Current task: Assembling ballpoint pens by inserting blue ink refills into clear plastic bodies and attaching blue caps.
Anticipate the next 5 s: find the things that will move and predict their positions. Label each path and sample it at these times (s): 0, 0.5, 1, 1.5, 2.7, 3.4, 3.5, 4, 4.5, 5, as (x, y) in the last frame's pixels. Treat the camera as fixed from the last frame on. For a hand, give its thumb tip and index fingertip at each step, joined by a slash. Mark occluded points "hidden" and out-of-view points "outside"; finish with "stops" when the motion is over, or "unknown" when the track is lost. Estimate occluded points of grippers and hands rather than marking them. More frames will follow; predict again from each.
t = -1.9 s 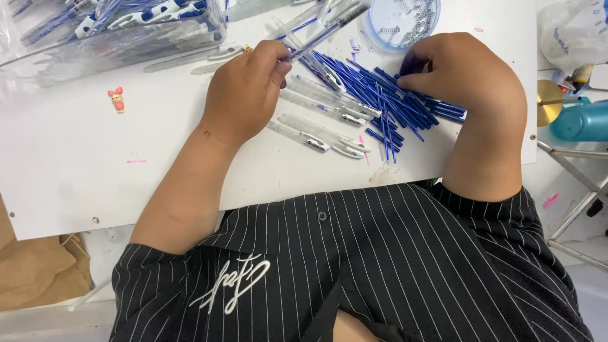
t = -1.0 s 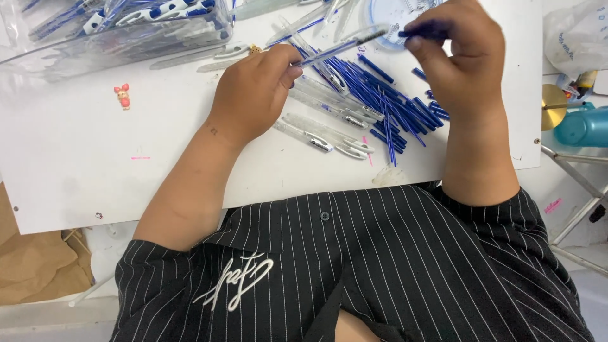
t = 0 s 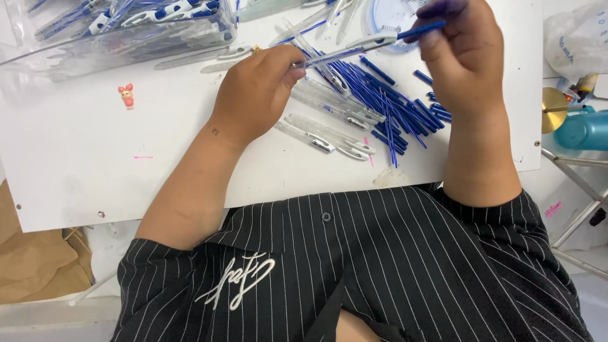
clear pen body: (346, 51) (347, 56) (345, 58) (334, 30) hidden hidden hidden hidden hidden hidden
blue pen cap: (421, 30) (399, 44) (394, 47) (387, 8) hidden hidden hidden hidden hidden hidden
clear pen body: hidden hidden hidden hidden hidden (314, 28) (316, 33) (322, 44) (311, 21) (310, 22)
blue ink refill: hidden hidden hidden hidden hidden hidden hidden hidden (349, 64) (446, 18)
left hand: (297, 70)/(300, 64) (298, 72)/(299, 70) (295, 73)/(297, 71) (281, 53)/(283, 49) (284, 52)/(314, 44) (286, 35)/(294, 36) (274, 50)/(295, 39) (293, 52)/(302, 50) (280, 37)/(288, 31) (281, 38)/(290, 31)
right hand: (426, 28)/(428, 10) (402, 42)/(393, 56) (394, 47)/(385, 36) (461, 75)/(459, 67) (422, 34)/(420, 26) (411, 10)/(406, 6) (396, 15)/(391, 11) (371, 40)/(377, 15) (350, 69)/(362, 70) (416, 24)/(410, 10)

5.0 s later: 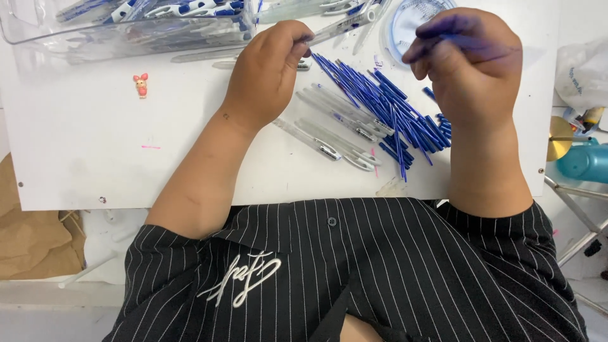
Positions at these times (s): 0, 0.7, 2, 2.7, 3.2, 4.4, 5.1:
clear pen body: (328, 32) (336, 45) (333, 48) (342, 52) (342, 55) (339, 52) (348, 59)
blue ink refill: (461, 41) (429, 24) (332, 49) (333, 57) (333, 59) (332, 55) (340, 62)
blue pen cap: hidden hidden (402, 39) (408, 42) (401, 40) (396, 40) (391, 51)
left hand: (298, 45)/(308, 39) (306, 55)/(315, 49) (307, 56)/(315, 50) (313, 59)/(325, 51) (314, 64)/(324, 56) (314, 62)/(325, 50) (318, 68)/(330, 62)
right hand: (431, 44)/(426, 29) (390, 69)/(392, 55) (435, 39)/(431, 36) (410, 43)/(416, 35) (405, 37)/(411, 26) (411, 35)/(404, 36) (394, 44)/(381, 69)

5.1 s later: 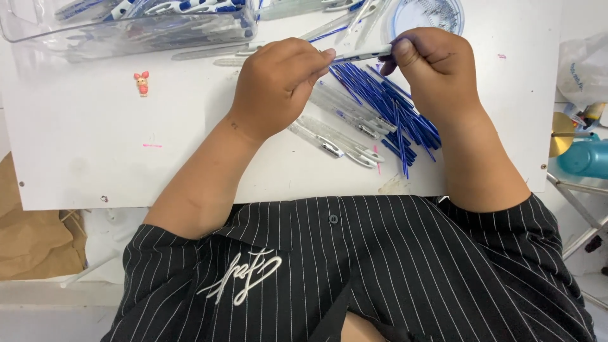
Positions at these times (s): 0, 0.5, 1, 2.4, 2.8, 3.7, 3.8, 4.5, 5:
clear pen body: (350, 56) outside hidden hidden hidden hidden hidden hidden hidden
clear pen body: hidden hidden (352, 102) (352, 110) (362, 76) (359, 55) (359, 55) (361, 62) (359, 53)
left hand: (319, 65)/(332, 58) outside outside (339, 106)/(342, 98) (337, 76)/(338, 75) (326, 65)/(327, 65) (326, 65)/(328, 64) (331, 71)/(329, 68) (325, 66)/(329, 66)
right hand: (396, 40)/(383, 66) outside (460, 0)/outside (409, 32)/(409, 29) (425, 19)/(423, 15) (432, 16)/(440, 22) (433, 18)/(431, 22) (416, 24)/(438, 30) (428, 23)/(423, 20)

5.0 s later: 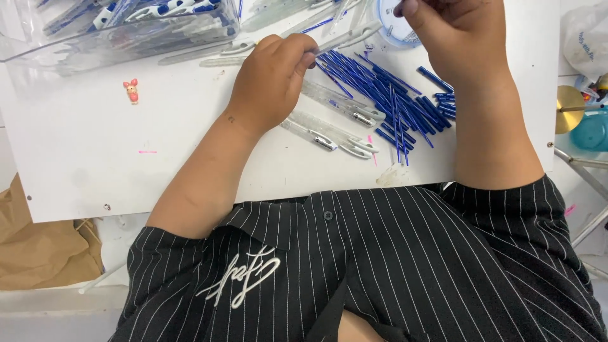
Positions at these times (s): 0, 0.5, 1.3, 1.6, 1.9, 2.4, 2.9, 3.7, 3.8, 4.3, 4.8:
clear pen body: (339, 41) (339, 37) (325, 23) (322, 21) (334, 24) (336, 37) (335, 40) (340, 47) (338, 48) (336, 49) (333, 40)
blue ink refill: hidden hidden (378, 32) (437, 10) (420, 12) (394, 14) (329, 43) (331, 51) (329, 52) (329, 51) (324, 44)
blue pen cap: (435, 80) (435, 80) (435, 80) (435, 80) (435, 80) (435, 80) (428, 73) (411, 31) (405, 33) (384, 39) (388, 25)
left hand: (307, 58)/(312, 57) (306, 54)/(310, 53) (302, 50)/(302, 40) (300, 45)/(305, 15) (303, 48)/(311, 36) (308, 54)/(315, 43) (307, 58)/(311, 44) (311, 60)/(320, 50) (311, 61)/(319, 51) (307, 59)/(318, 50) (305, 54)/(310, 46)
right hand: (409, 3)/(404, 1) (383, 26)/(376, 27) (375, 43)/(372, 31) (410, 23)/(418, 3) unknown

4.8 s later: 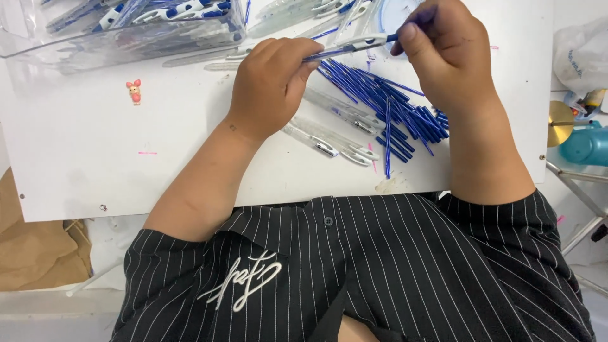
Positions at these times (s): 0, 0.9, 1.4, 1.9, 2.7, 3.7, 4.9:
clear pen body: (228, 66) (228, 66) (228, 66) (287, 65) (317, 64) (317, 61) (317, 55)
blue ink refill: hidden hidden hidden hidden hidden (360, 75) (372, 37)
left hand: (312, 61)/(317, 54) (316, 65)/(324, 56) (148, 1)/outside (282, 69)/(276, 67) (315, 71)/(315, 60) (320, 67)/(319, 54) (319, 63)/(319, 38)
right hand: (406, 28)/(407, 31) (414, 16)/(393, 54) outside (422, 11)/(431, 8) (364, 61)/(365, 57) (355, 81)/(359, 74) (378, 49)/(374, 24)

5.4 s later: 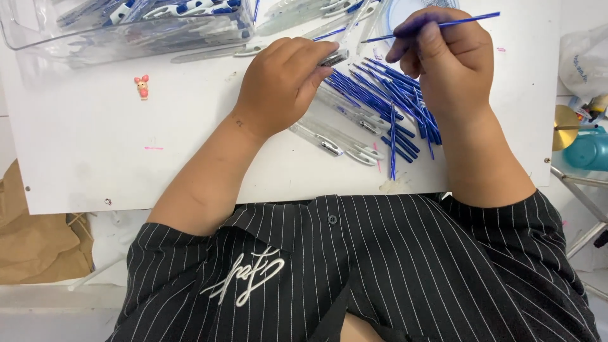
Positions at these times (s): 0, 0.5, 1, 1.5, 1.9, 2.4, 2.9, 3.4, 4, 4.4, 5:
clear pen body: (329, 60) (335, 70) (330, 58) (331, 63) (331, 64) (332, 61) (333, 63) (333, 65) (349, 81) (331, 62) (346, 71)
blue ink refill: (430, 28) (387, 54) hidden hidden hidden hidden hidden hidden hidden hidden hidden
blue pen cap: hidden hidden (404, 79) (404, 79) (398, 80) (381, 62) (378, 56) (375, 58) (364, 80) (372, 51) (364, 67)
left hand: (328, 67)/(333, 49) (335, 76)/(340, 62) (330, 66)/(331, 51) (332, 71)/(332, 57) (332, 71)/(333, 58) (334, 70)/(334, 54) (334, 71)/(336, 56) (334, 72)/(336, 56) (347, 87)/(348, 76) (335, 71)/(335, 48) (340, 79)/(330, 79)
right hand: (424, 22)/(402, 28) (363, 65)/(351, 80) (435, 44)/(437, 43) (412, 77)/(414, 69) (404, 84)/(403, 77) (388, 70)/(390, 58) (379, 57)/(385, 49) (379, 55)/(382, 51) (360, 77)/(358, 77) (387, 50)/(380, 49) (369, 66)/(366, 75)

